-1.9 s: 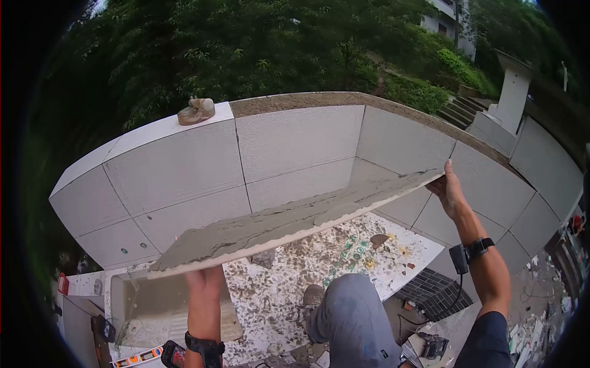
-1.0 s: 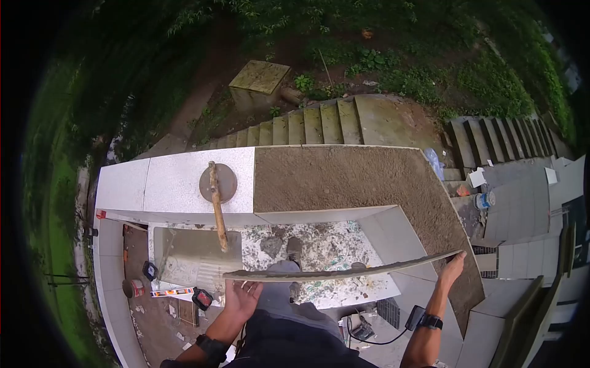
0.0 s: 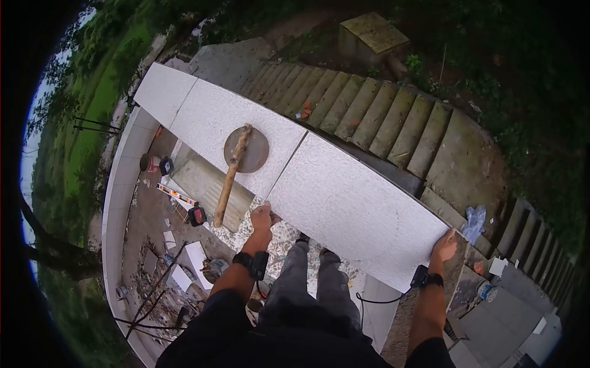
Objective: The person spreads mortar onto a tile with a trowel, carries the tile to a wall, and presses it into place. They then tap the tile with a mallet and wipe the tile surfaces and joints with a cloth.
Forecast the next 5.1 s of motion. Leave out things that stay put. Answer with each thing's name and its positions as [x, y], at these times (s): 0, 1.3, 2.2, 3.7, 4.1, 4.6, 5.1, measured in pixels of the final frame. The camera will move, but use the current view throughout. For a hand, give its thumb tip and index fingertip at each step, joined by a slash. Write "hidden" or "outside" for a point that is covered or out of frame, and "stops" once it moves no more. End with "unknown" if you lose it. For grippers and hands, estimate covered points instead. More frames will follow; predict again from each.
round mallet with wooden handle: [238, 161] [238, 161] [321, 152] [375, 217] [390, 240] [361, 219] [343, 201]
left hand: [268, 202]/[270, 209] [265, 198]/[268, 207] [306, 267]/[310, 247] [345, 257]/[380, 236] [339, 251]/[368, 226] [269, 197]/[290, 165] [269, 197]/[290, 165]
right hand: [453, 228]/[449, 234] [447, 218]/[445, 228] [296, 274]/[318, 261] [382, 284]/[381, 287] [382, 277]/[380, 280] [336, 249]/[338, 253] [321, 228]/[327, 234]

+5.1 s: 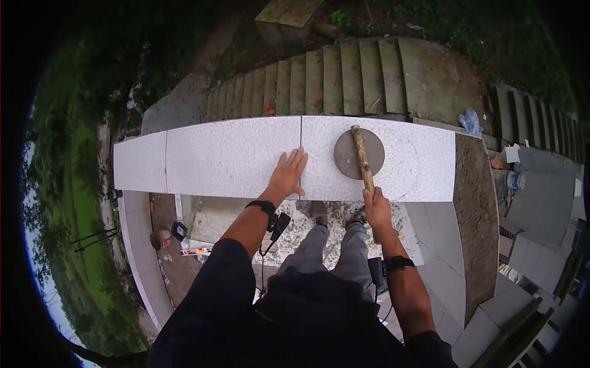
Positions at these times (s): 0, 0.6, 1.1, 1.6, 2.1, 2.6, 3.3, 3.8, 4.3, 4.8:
round mallet with wooden handle: [362, 162] [356, 164] [355, 168] [353, 171] [361, 168] [414, 166] [393, 164] [389, 161] [387, 169] [396, 170]
left hand: [301, 193]/[304, 154] [301, 194]/[305, 154] [301, 195]/[304, 155] [300, 192]/[304, 153] [300, 194]/[304, 155] [375, 205]/[392, 172] [374, 205]/[392, 171] [373, 204]/[393, 172] [389, 173]/[395, 145] [394, 134]/[390, 117]
right hand: [365, 191]/[371, 194] [359, 193]/[366, 196] [356, 201]/[364, 205] [354, 205]/[362, 209] [365, 199]/[371, 203] [434, 200]/[433, 205] [435, 195]/[435, 200] [434, 201]/[434, 204] [430, 202]/[430, 206] unknown

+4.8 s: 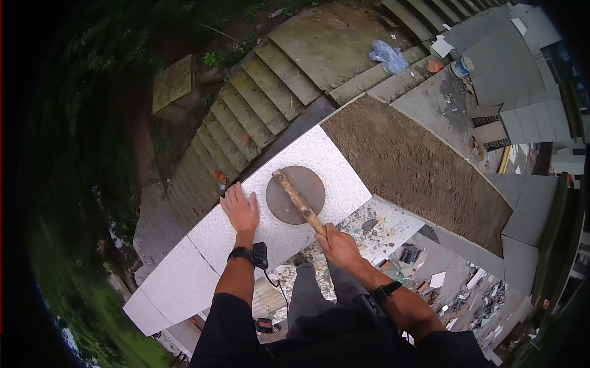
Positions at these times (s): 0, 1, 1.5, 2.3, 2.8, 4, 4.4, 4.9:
round mallet with wooden handle: [306, 209] [296, 213] [267, 252] [261, 262] [311, 210] [297, 222] stops
gray cloth rag: hidden hidden hidden hidden hidden [279, 255] [279, 255] [276, 292]
left hand: [253, 194]/[237, 183] [237, 249]/[214, 234] [234, 293]/[216, 274] [234, 293]/[216, 274] [288, 266]/[286, 236] [290, 309]/[280, 299] [282, 266]/[270, 263] [272, 298]/[269, 295]

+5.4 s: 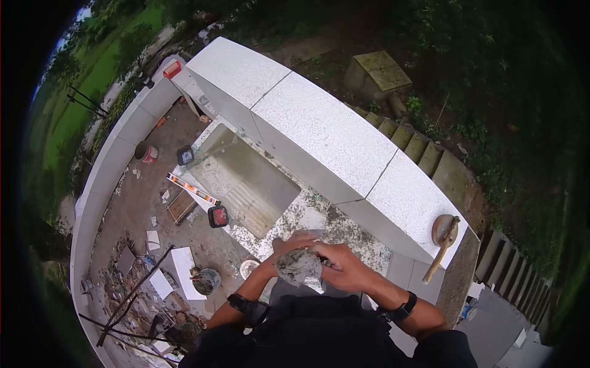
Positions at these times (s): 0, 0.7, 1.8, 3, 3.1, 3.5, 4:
gray cloth rag: [299, 267] [227, 201] [240, 216] [241, 204] [240, 205] [240, 199] [231, 195]
left hand: [306, 266]/[312, 244] [208, 233]/[191, 203] [236, 238]/[238, 223] [228, 212]/[226, 201] [225, 214]/[224, 204] [223, 211]/[220, 196] [216, 201]/[212, 187]
right hand: [314, 267]/[312, 256] [205, 225]/[211, 200] [238, 216]/[224, 208] [243, 211]/[239, 199] [240, 220]/[241, 208] [237, 219]/[237, 194] [221, 189]/[235, 184]

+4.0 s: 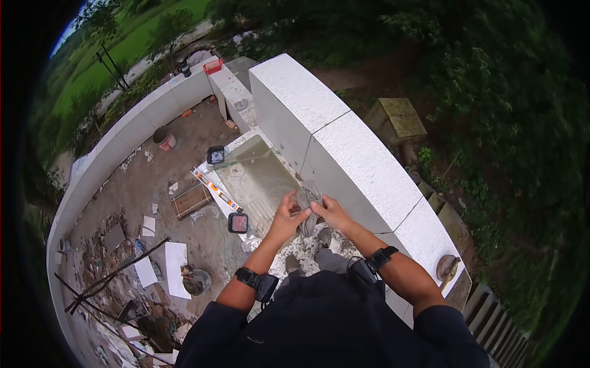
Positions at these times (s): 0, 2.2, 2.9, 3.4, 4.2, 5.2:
gray cloth rag: [309, 208] hidden [342, 91] [341, 69] [334, 89] [350, 100]

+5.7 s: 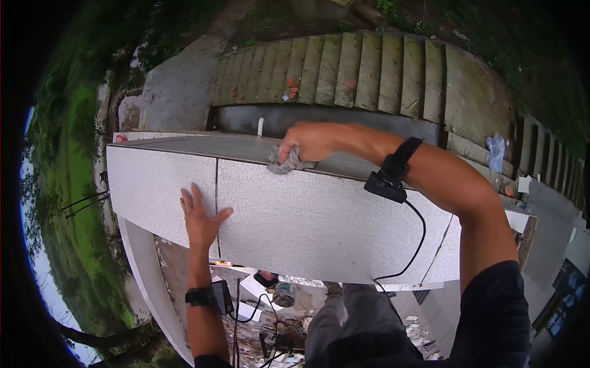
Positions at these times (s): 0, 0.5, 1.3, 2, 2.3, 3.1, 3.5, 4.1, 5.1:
gray cloth rag: [289, 159] [382, 178] [487, 197] [395, 346] [410, 361] [447, 219] [430, 266] [335, 346] [212, 235]
left hand: [229, 212]/[191, 186] [225, 211]/[191, 184] [216, 208]/[189, 184] [387, 358]/[389, 344] outside/[411, 365] [363, 340]/[358, 333] [341, 346]/[338, 340] [306, 345]/[308, 332] [276, 340]/[270, 335]
right hand: [305, 154]/[282, 160] [400, 175]/[380, 179] [497, 202]/[485, 197] [416, 336]/[404, 318] [418, 347]/[407, 334] [444, 227]/[453, 211] [427, 272]/[432, 258] [333, 346]/[330, 334] [214, 245]/[205, 221]

